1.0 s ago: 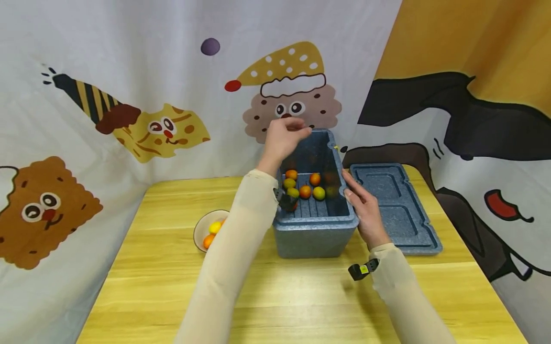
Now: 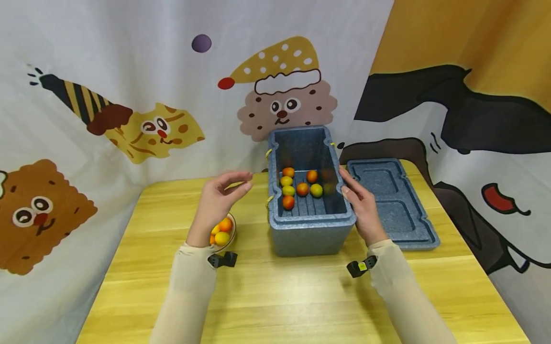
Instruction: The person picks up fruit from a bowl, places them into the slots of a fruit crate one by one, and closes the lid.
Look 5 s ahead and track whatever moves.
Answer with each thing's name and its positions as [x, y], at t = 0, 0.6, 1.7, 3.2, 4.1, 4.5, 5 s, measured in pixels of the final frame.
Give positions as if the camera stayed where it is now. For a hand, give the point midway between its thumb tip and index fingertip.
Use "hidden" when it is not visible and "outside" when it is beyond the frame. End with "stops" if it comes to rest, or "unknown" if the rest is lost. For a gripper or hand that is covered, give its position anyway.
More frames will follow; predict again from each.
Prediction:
small yellow fruit: [214, 228] [214, 228] [214, 228] [210, 224] [245, 168] [276, 140] [300, 124]
left hand: [250, 179] [225, 213] [216, 234] [213, 225] [248, 169] [277, 140] [302, 122]

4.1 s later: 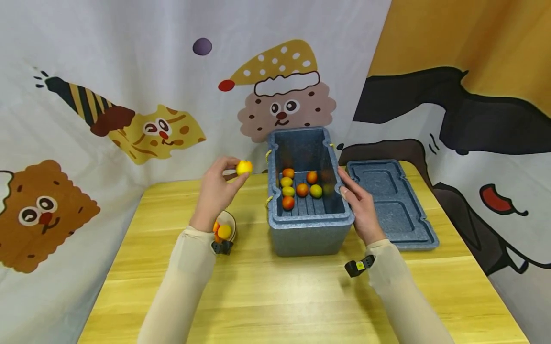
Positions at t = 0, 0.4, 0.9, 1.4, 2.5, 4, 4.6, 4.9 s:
small yellow fruit: [244, 168] [274, 141] [298, 125] [300, 133] [300, 178] stops
left hand: [247, 170] [276, 141] [301, 123] [304, 129] [302, 121] [250, 186] [239, 212] [231, 223]

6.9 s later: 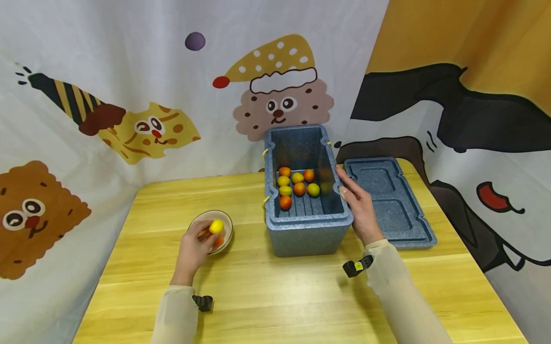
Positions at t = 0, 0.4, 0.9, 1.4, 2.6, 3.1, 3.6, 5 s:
small yellow fruit: [216, 226] [210, 219] [216, 191] [233, 163] [286, 129] [290, 126] [296, 125] [292, 179]
left hand: [217, 230] [211, 221] [216, 194] [233, 166] [288, 128] [291, 124] [297, 125] [269, 124]

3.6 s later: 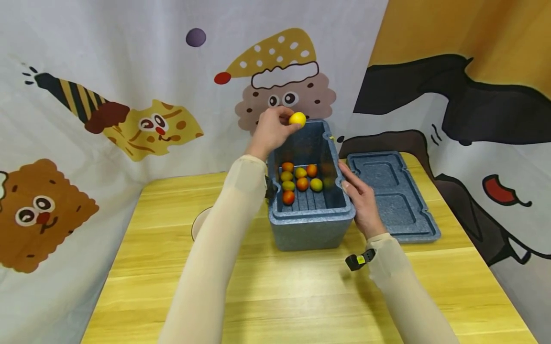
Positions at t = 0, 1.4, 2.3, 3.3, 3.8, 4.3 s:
small yellow fruit: [297, 120] [294, 174] stops
left hand: [299, 120] [270, 120] [217, 203] [222, 228] [227, 228] [228, 229]

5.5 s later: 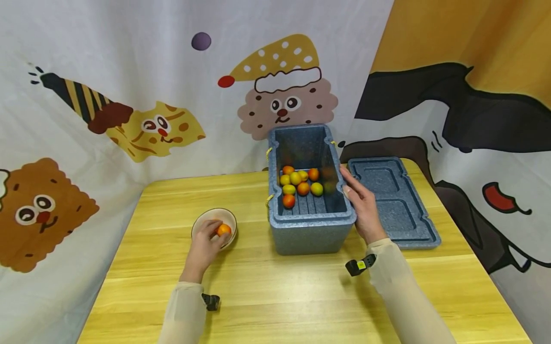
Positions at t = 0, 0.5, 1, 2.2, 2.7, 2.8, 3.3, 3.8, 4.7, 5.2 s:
small orange-red fruit: [224, 230] [214, 215] [215, 193] [272, 121] [304, 117] [307, 116] [308, 126] [309, 139] [312, 180] [312, 180]
left hand: [226, 229] [216, 214] [214, 190] [277, 117] [306, 110] [309, 111] [312, 121] [309, 122] [275, 122] [232, 168]

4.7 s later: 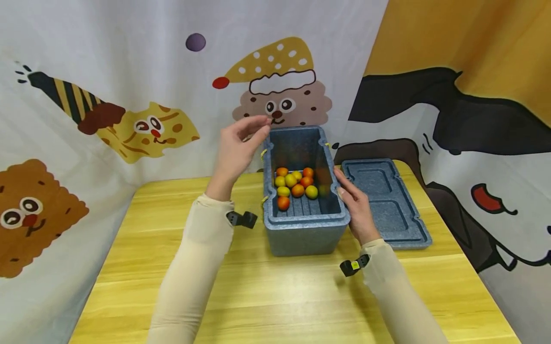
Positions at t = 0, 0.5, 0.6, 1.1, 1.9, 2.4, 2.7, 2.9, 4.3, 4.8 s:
small orange-red fruit: [213, 227] [213, 227] [213, 227] [213, 227] [213, 226] [215, 229] [215, 229] [215, 229] [231, 157] [260, 135]
left hand: [271, 124] [227, 169] [222, 179] [214, 208] [218, 226] [217, 229] [217, 229] [216, 229] [232, 156] [261, 133]

